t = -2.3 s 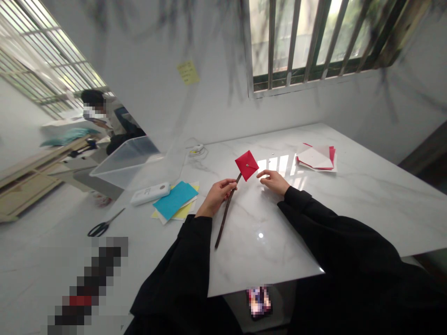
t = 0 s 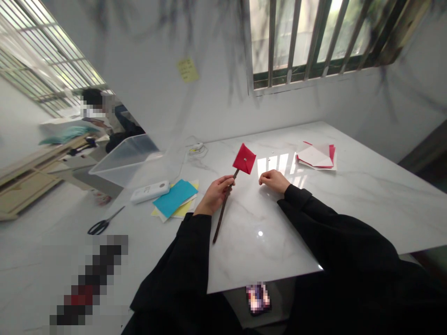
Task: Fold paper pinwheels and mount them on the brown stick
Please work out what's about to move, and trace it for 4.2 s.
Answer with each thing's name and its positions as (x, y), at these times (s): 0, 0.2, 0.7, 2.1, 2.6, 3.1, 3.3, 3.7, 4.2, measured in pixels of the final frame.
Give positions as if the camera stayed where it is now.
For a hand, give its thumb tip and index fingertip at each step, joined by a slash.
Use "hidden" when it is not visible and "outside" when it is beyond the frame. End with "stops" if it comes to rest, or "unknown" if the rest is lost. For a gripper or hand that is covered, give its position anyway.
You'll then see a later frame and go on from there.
red pinwheel paper: (244, 159) (224, 147) (231, 157) (232, 176) (235, 176) (235, 177) (236, 176) (240, 173) (240, 176)
brown stick: (223, 209) (230, 200) (247, 205) (253, 230) (253, 235) (250, 240) (249, 244) (255, 232) (255, 232)
small metal pin: (245, 159) (224, 147) (231, 157) (231, 176) (235, 176) (235, 177) (236, 175) (240, 172) (240, 175)
left hand: (235, 180)/(235, 179) (226, 173)/(227, 172) (236, 178)/(235, 178) (228, 173)/(230, 171) (234, 175)/(237, 170) (233, 176)/(235, 171) (234, 176)/(235, 174) (237, 181)/(233, 176) (236, 177)/(236, 173)
right hand: (263, 180)/(260, 186) (258, 182)/(255, 185) (240, 198)/(241, 207) (244, 174)/(241, 180) (243, 179)/(242, 180) unknown

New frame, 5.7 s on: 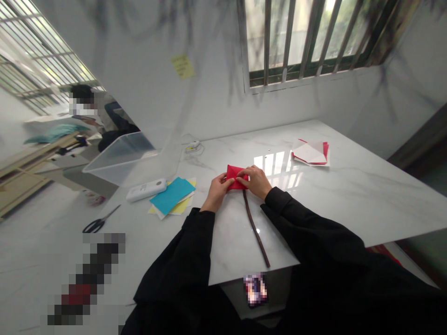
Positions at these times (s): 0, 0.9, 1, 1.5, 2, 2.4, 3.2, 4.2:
small metal pin: (237, 178) (247, 169) (252, 168) (261, 162) hidden hidden hidden hidden
left hand: (237, 179)/(235, 173) (233, 179)/(232, 174) (232, 178)/(229, 173) (226, 174)/(224, 172) (233, 182)/(225, 172) (230, 174)/(229, 174) (228, 179)/(228, 179) (228, 176)/(225, 166)
right hand: (237, 178)/(237, 180) (248, 172)/(246, 172) (253, 170)/(250, 170) (264, 163)/(261, 163) (241, 174)/(239, 164) (240, 178)/(242, 165) (250, 173)/(253, 168) (250, 176)/(245, 158)

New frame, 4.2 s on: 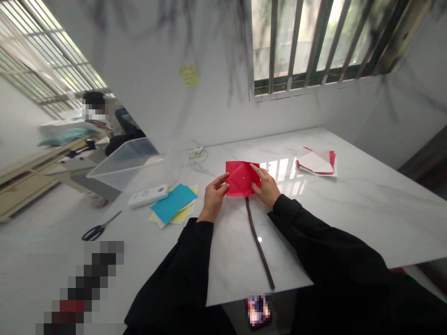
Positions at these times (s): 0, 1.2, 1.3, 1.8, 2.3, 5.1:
red pinwheel paper: (242, 179) (229, 184) (225, 183) (174, 204) (179, 199) (170, 207)
left hand: (231, 185)/(229, 173) (220, 177)/(223, 173) (217, 176)/(219, 170) (194, 198)/(192, 189) (195, 194)/(184, 190) (229, 188)/(233, 186)
right hand: (255, 184)/(250, 166) (248, 181)/(246, 178) (248, 181)/(246, 178) (247, 185)/(245, 184) (248, 187)/(245, 185) (301, 167)/(301, 163)

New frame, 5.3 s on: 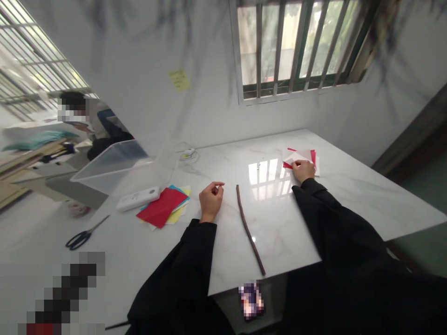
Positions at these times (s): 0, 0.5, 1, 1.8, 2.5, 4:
white paper square: (300, 158) (310, 154) (222, 179) (228, 177) (228, 184) (232, 189)
left hand: (221, 186)/(224, 185) (225, 184)/(227, 182) (226, 182)/(226, 179) (204, 176)/(218, 174) (226, 185)/(223, 180) (230, 189)/(226, 186)
right hand: (294, 164)/(293, 164) (305, 148)/(303, 149) (228, 195)/(224, 192) (245, 175)/(249, 178) (251, 167)/(243, 180) (237, 187)/(237, 190)

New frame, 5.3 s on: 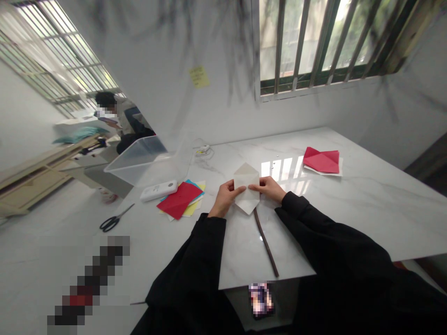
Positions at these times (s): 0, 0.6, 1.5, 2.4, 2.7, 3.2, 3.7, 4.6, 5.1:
white paper square: (247, 188) (254, 176) (249, 176) (254, 172) (254, 172) (254, 175) (254, 173) (247, 183) (246, 187)
left hand: (247, 187)/(245, 181) (241, 188)/(240, 172) (250, 186)/(239, 172) (243, 180)/(238, 188) (242, 180)/(238, 187) (244, 181)/(238, 185) (250, 187)/(245, 185) (243, 184)/(242, 181) (246, 187)/(245, 184)
right hand: (248, 187)/(249, 188) (254, 176)/(254, 177) (250, 181)/(248, 184) (252, 177)/(254, 182) (252, 178)/(254, 181) (251, 179)/(252, 180) (253, 178)/(253, 177) (259, 167)/(255, 177) (252, 179)/(253, 183)

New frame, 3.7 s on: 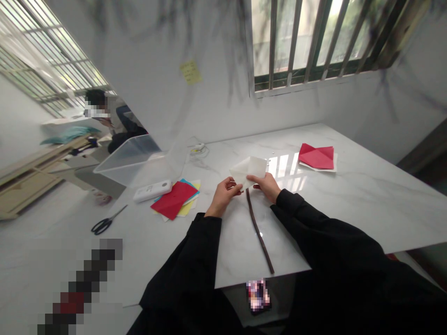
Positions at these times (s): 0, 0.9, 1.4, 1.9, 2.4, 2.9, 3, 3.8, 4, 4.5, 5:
white paper square: (249, 171) (242, 182) (241, 185) (243, 186) (234, 182) (233, 183) (237, 186) (241, 190) (241, 189) stops
left hand: (245, 185)/(241, 183) (238, 183)/(237, 179) (242, 186)/(240, 182) (243, 185)/(243, 182) (236, 180)/(235, 178) (235, 180)/(234, 178) (238, 182)/(238, 180) (243, 187)/(242, 189) (242, 187)/(242, 188) stops
right hand: (248, 176)/(248, 175) (254, 165)/(250, 175) (247, 177)/(249, 181) (246, 178)/(249, 182) (241, 185)/(245, 191) (243, 180)/(245, 188) (246, 175)/(246, 181) (249, 174)/(253, 182) (249, 173)/(254, 181) (245, 182)/(248, 187) (244, 183)/(245, 186)

